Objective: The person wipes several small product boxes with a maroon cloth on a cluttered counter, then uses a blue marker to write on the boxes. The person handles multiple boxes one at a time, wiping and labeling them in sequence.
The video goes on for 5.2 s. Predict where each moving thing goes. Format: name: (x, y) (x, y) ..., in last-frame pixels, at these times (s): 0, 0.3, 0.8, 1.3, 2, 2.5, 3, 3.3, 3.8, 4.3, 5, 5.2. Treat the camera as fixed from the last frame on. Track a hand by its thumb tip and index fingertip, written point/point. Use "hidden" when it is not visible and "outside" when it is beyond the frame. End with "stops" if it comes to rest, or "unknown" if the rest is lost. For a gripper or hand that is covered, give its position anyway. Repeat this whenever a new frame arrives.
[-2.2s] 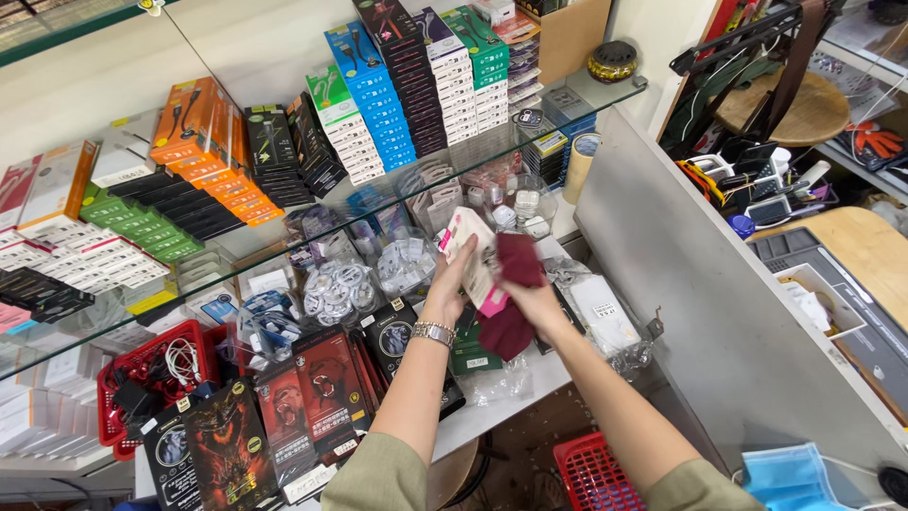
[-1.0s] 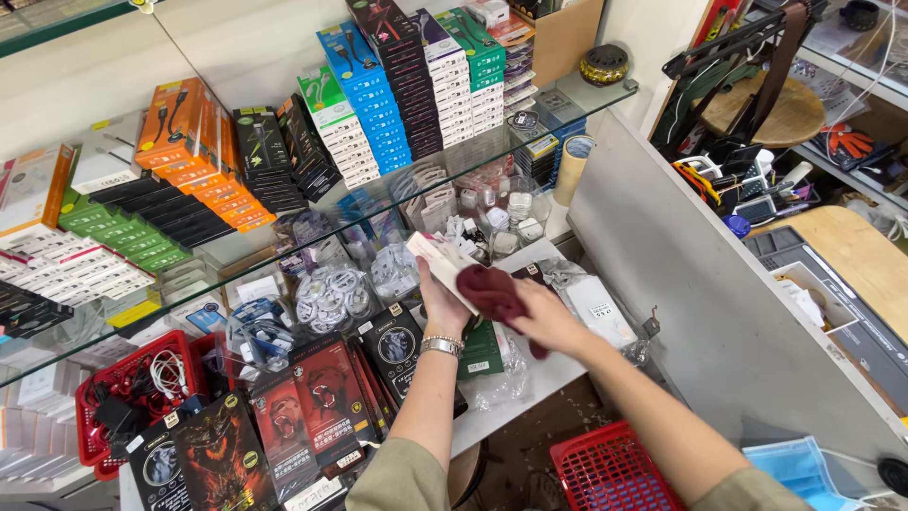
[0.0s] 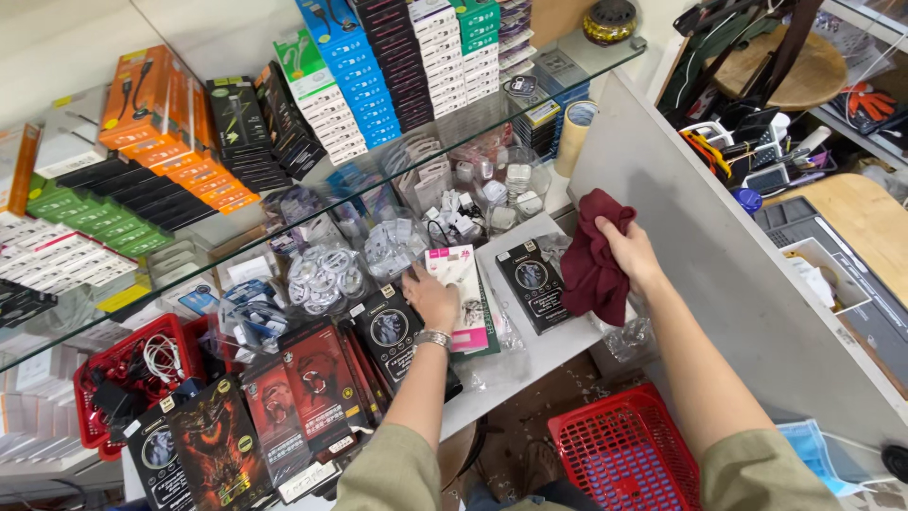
maroon cloth: (593, 263) (596, 307) (577, 315) (559, 262) (544, 255) (537, 229) (512, 242) (561, 258) (519, 273) (475, 285) (527, 268) (547, 262)
white and pink product boxes: (460, 298) (460, 319) stops
black tempered glass box: (535, 284) (549, 269) (544, 258) (553, 218) (504, 280) (518, 319) (497, 313) (508, 311) (423, 309) (404, 321) (471, 294) (493, 296)
left hand: (448, 284)/(411, 262) (530, 274)/(511, 262) (535, 290)/(521, 300) (533, 265)/(522, 257) (499, 296)/(491, 260) (514, 305)/(507, 254) (487, 298)/(480, 254) (495, 297)/(483, 256) (435, 254)/(425, 239) (436, 261)/(445, 255) (457, 265)/(470, 260) (459, 266)/(472, 264)
right hand: (598, 220)/(597, 221) (595, 266)/(593, 266) (567, 295)/(572, 280) (553, 276)/(575, 249) (528, 280)/(546, 246) (509, 240)/(541, 226) (509, 236)/(532, 206) (574, 211)/(561, 208) (519, 247)/(521, 237) (466, 314)/(476, 272) (525, 265)/(547, 238) (553, 227)/(558, 214)

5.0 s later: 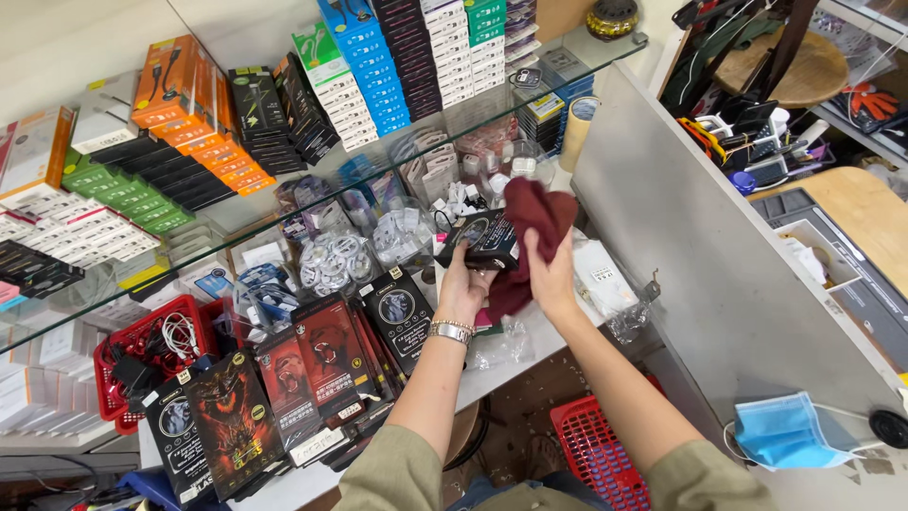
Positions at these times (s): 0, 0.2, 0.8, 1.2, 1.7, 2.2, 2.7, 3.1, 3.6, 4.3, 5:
maroon cloth: (532, 234) (551, 230) (567, 232) (504, 221) (512, 219) (548, 231) (539, 256) (548, 252) (539, 234) (489, 316) (561, 264)
black tempered glass box: (480, 238) (499, 239) (498, 248) (484, 251) (485, 233) (506, 221) (471, 220) (478, 225) (483, 233) (419, 299) (400, 313)
left hand: (465, 241)/(477, 237) (466, 242)/(479, 240) (466, 235)/(476, 237) (479, 239)/(469, 224) (490, 250)/(478, 213) (498, 250)/(481, 213) (461, 228)/(448, 208) (444, 227)/(471, 223) (451, 236)/(475, 234) (401, 280)/(362, 270) (489, 253)/(476, 240)
right hand: (530, 231)/(551, 206) (556, 195)/(562, 184) (580, 194)/(573, 186) (502, 232)/(513, 206) (505, 200)/(519, 172) (565, 189)/(551, 182) (542, 216)/(537, 210) (564, 198)/(556, 189) (537, 198)/(540, 186) (435, 292)/(435, 280) (550, 210)/(549, 212)

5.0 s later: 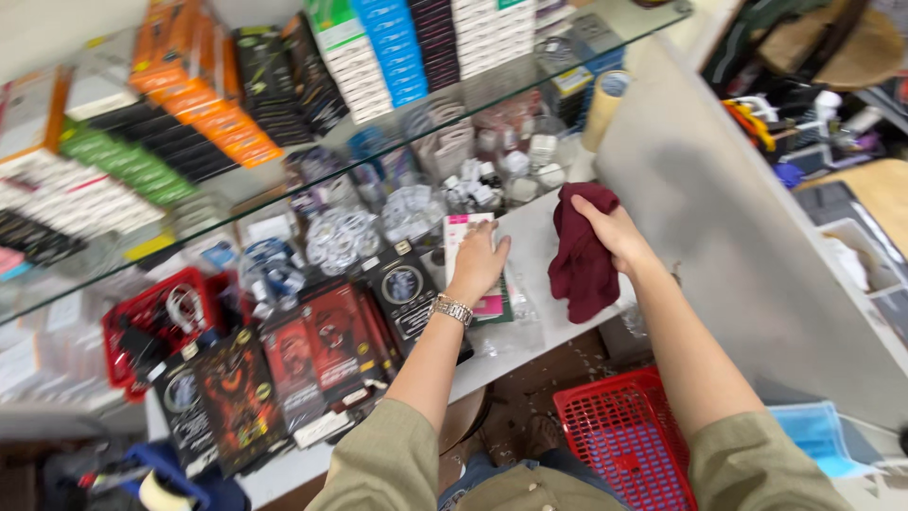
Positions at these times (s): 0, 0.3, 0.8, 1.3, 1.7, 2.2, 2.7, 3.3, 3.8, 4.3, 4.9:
maroon cloth: (583, 255) (652, 289) (656, 301) (661, 299) (592, 213) (537, 222) (621, 269) (563, 271) (558, 268) (552, 272) (537, 199)
white and pink product boxes: (472, 265) (472, 265) (472, 265) (472, 265) (472, 265) (472, 265) (472, 265) (477, 256) (484, 261) (479, 209) (531, 236)
dark green product box: (501, 308) (501, 308) (501, 308) (501, 308) (501, 308) (501, 308) (501, 308) (501, 308) (488, 316) (495, 263) (530, 274)
white item in clear plastic bag: (631, 264) (631, 264) (629, 236) (623, 224) (584, 204) (542, 254) (576, 234) (573, 314) stops
left hand: (506, 239)/(493, 224) (588, 245)/(573, 234) (606, 255)/(605, 264) (605, 255)/(597, 259) (559, 233)/(554, 230) (521, 242)/(514, 236) (561, 244)/(547, 243) (471, 248)/(430, 234) (472, 262)/(464, 266) (463, 210)/(471, 217) (511, 215)/(500, 218)
right hand: (576, 197)/(574, 198) (679, 227)/(671, 231) (649, 260)/(666, 271) (655, 251)/(672, 268) (595, 222)/(601, 210) (556, 232)/(567, 206) (609, 236)/(625, 217) (541, 236)/(565, 227) (498, 269)/(497, 278) (537, 296)/(538, 249) (520, 200)/(513, 171)

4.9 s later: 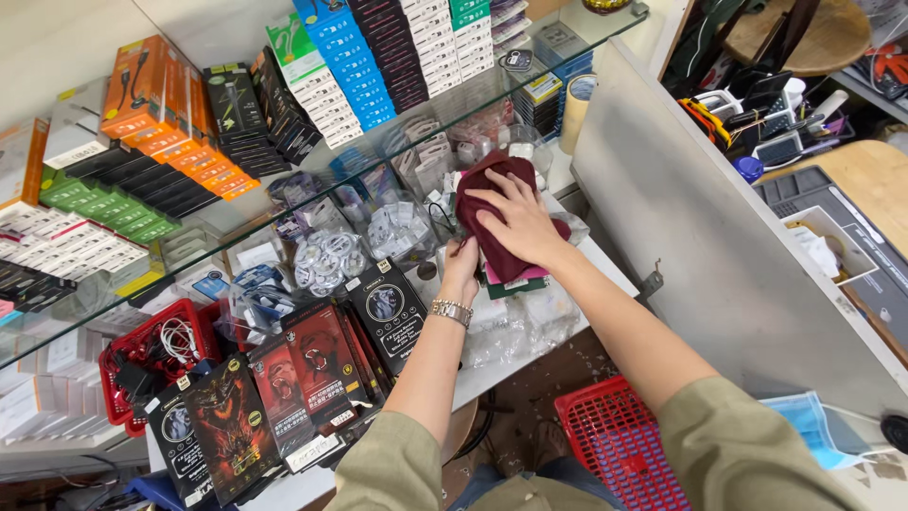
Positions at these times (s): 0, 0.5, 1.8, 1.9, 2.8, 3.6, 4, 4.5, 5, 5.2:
maroon cloth: (497, 213) (554, 228) (529, 305) (529, 305) (529, 305) (536, 250) (482, 253) (482, 240) (526, 214) (479, 234)
white and pink product boxes: (504, 248) (501, 247) (455, 224) (444, 220) (506, 214) (459, 262) (477, 266) (497, 308) (500, 285) (505, 296)
dark green product box: (514, 285) (497, 306) (433, 261) (436, 268) (448, 260) (417, 255) (445, 249) (463, 290) (464, 311) (471, 315)
left hand: (483, 229)/(475, 232) (482, 241)/(486, 245) (411, 222)/(427, 222) (405, 220)/(428, 218) (424, 250)/(426, 241) (440, 244)/(423, 250) (456, 236)/(448, 237) (482, 269)/(468, 257) (487, 261)/(461, 256) (491, 261)/(475, 256)
right hand: (484, 214)/(475, 187) (551, 201)/(563, 179) (473, 223)/(466, 213) (463, 225)/(470, 213) (526, 216)/(511, 210) (543, 236)/(556, 220) (480, 245)/(469, 213) (488, 219)/(488, 193) (515, 196)/(529, 179) (492, 226)/(500, 201)

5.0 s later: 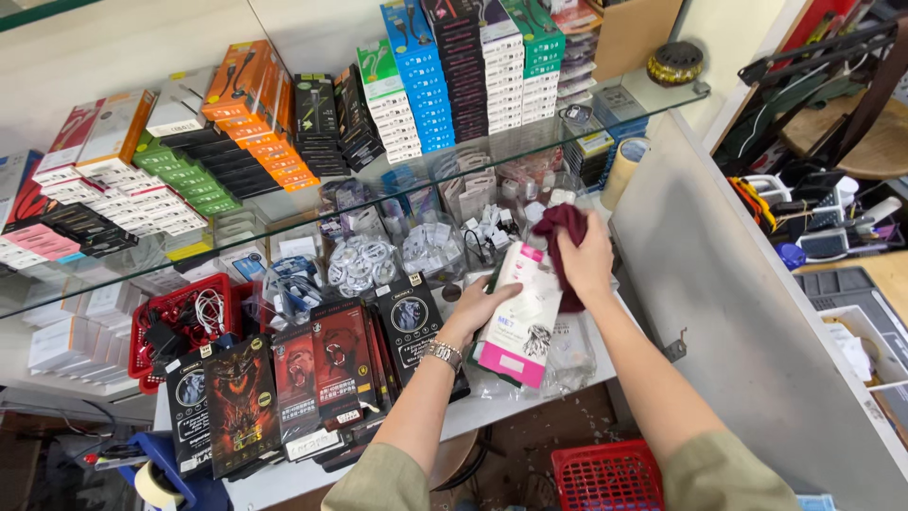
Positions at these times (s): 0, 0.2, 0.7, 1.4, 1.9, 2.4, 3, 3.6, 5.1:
maroon cloth: (563, 248) (516, 259) (479, 268) (384, 255) (304, 306) (289, 334) (367, 326) (582, 274) (547, 311)
white and pink product boxes: (522, 315) (525, 326) (486, 288) (396, 267) (335, 295) (310, 314) (326, 293) (485, 277) (398, 319)
dark green product box: (482, 334) (488, 338) (448, 277) (394, 322) (366, 349) (349, 372) (368, 349) (471, 321) (437, 346)
left hand: (515, 288)/(490, 280) (519, 289)/(503, 283) (462, 258)/(444, 271) (350, 264)/(355, 278) (277, 304)/(300, 314) (247, 324)/(286, 315) (273, 301)/(300, 293) (455, 261)/(451, 267) (493, 317)/(468, 304)
right hand: (553, 231)/(569, 218) (526, 256)/(537, 234) (486, 275)/(491, 250) (393, 229)/(396, 217) (316, 265)/(309, 277) (304, 267)/(293, 282) (385, 274)/(358, 290) (597, 234)/(595, 232) (539, 339)/(554, 295)

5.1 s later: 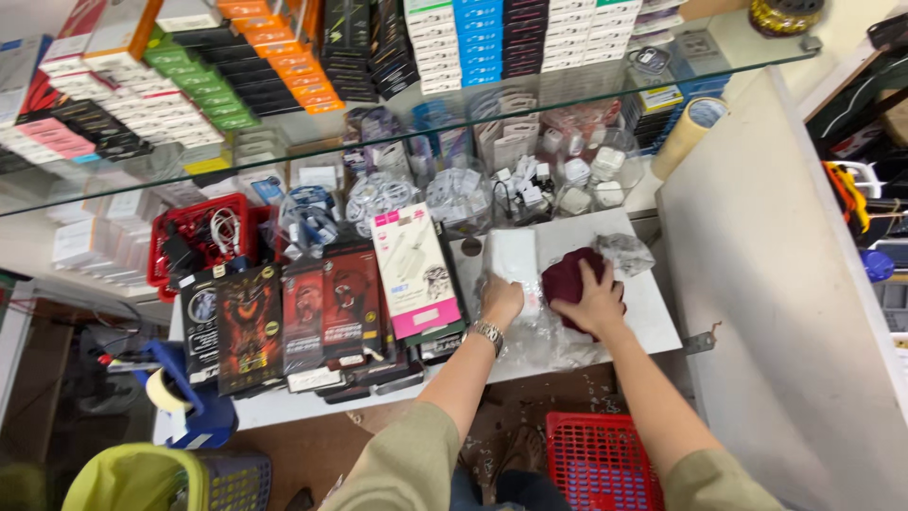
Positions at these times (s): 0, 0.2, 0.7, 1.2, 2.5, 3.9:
maroon cloth: (575, 284) (581, 291) (517, 268) (546, 210) (553, 271) (594, 281)
left hand: (514, 280)/(489, 262) (507, 297)/(479, 281) (502, 298)/(487, 294) (495, 289)/(485, 290) (492, 285)/(496, 291) (578, 344)/(569, 338)
right hand: (559, 310)/(584, 265) (577, 306)/(583, 280) (510, 301)/(497, 259) (542, 217)/(546, 191) (552, 294)/(560, 262) (594, 303)/(597, 274)

